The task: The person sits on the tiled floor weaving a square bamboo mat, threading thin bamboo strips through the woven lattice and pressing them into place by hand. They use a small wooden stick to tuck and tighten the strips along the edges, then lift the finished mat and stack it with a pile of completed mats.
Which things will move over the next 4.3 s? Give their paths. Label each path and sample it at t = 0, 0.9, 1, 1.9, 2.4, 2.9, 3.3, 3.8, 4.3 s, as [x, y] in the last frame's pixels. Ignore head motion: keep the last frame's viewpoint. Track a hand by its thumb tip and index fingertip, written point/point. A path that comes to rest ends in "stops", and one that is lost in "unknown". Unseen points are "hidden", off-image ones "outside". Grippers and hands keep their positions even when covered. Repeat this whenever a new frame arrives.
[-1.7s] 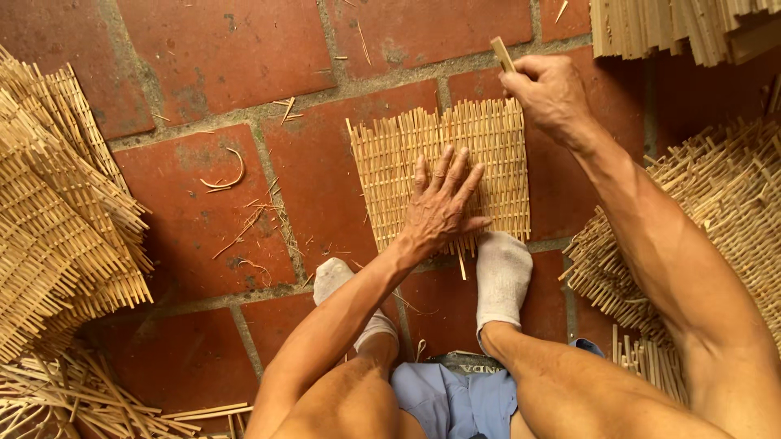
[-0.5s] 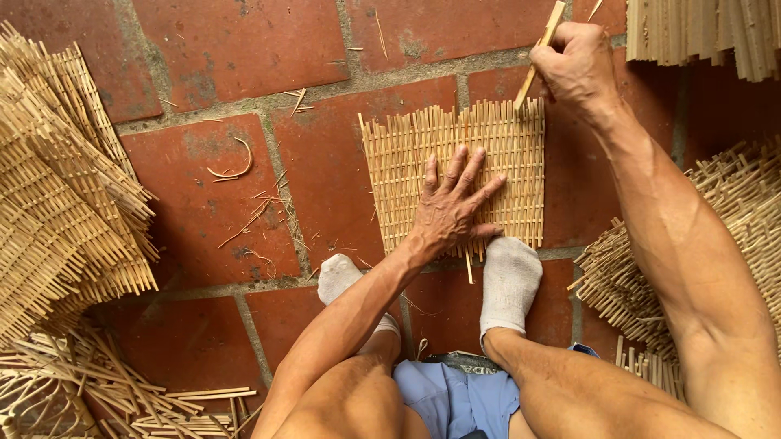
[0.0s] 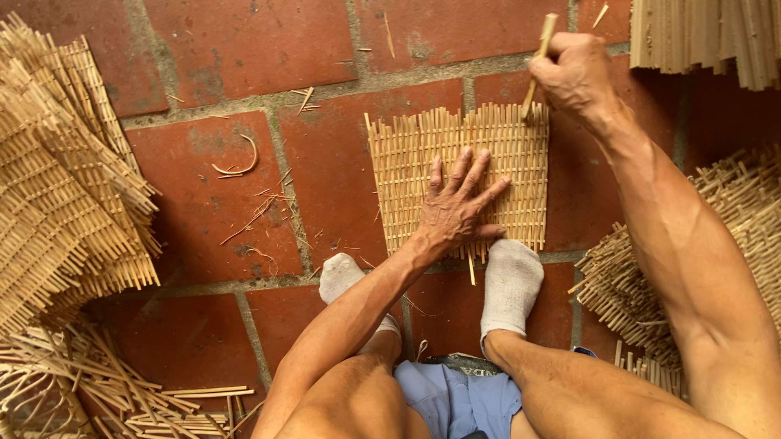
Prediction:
small flat wooden stick: [539, 66] [486, 67] [499, 43] [456, 51] [428, 101] [423, 150] [429, 74] [421, 83] [415, 81]
left hand: [503, 242]/[507, 179] [498, 231]/[497, 166] [497, 233]/[494, 166] [482, 228]/[471, 163] [440, 185]/[426, 159] [412, 163]/[432, 176] [472, 217]/[454, 159] stops
right hand: [536, 37]/[542, 62] [482, 46]/[485, 57] [485, 32]/[483, 47] [451, 43]/[452, 56] [426, 87]/[428, 99] [418, 137]/[418, 136] [425, 67]/[434, 86] [415, 83]/[429, 98] [410, 70]/[415, 91]

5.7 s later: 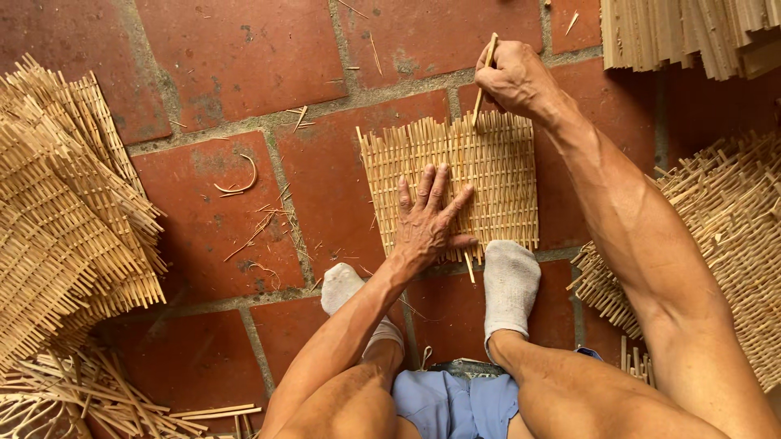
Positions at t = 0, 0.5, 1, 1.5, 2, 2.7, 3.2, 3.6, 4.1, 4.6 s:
small flat wooden stick: [484, 78] [527, 232] [527, 262] [526, 262] [526, 258] [517, 248] [514, 245] [479, 252] [482, 248] [455, 266]
square woven bamboo mat: [454, 188] [441, 168] stops
left hand: [475, 247]/[469, 185] [467, 197]/[450, 150] [492, 199]/[501, 165] [492, 196]/[503, 164] [495, 196]/[508, 168] [485, 184]/[488, 142] [487, 186]/[490, 146] [460, 198]/[458, 150] [464, 197]/[464, 150] [445, 191]/[443, 147]
right hand: [473, 71]/[484, 94] [535, 235]/[532, 230] [526, 266]/[530, 274] [524, 261]/[529, 271] [524, 256]/[533, 266] [517, 247]/[520, 250] [515, 247]/[522, 257] [479, 258]/[486, 264] [480, 255]/[490, 260] [453, 269]/[466, 272]

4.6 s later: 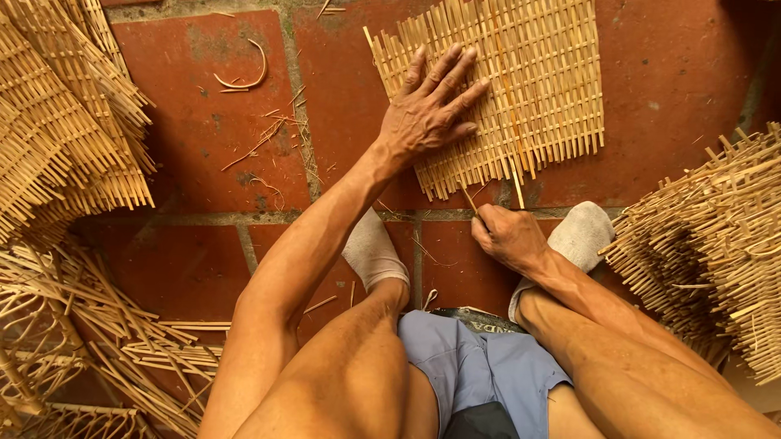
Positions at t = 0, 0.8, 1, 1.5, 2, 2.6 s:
small flat wooden stick: [477, 213] [476, 211] [477, 213] [496, 213] [500, 219] [538, 205]
left hand: [482, 127]/[489, 74] [489, 131]/[498, 77] [490, 130]/[500, 74] [502, 132]/[512, 72] [496, 133]/[506, 77] [522, 125]/[537, 76]
right hand: [474, 217]/[488, 222] [474, 217]/[488, 227] [472, 216]/[485, 224] [492, 217]/[504, 223] [497, 224]/[511, 231] [539, 208]/[544, 211]

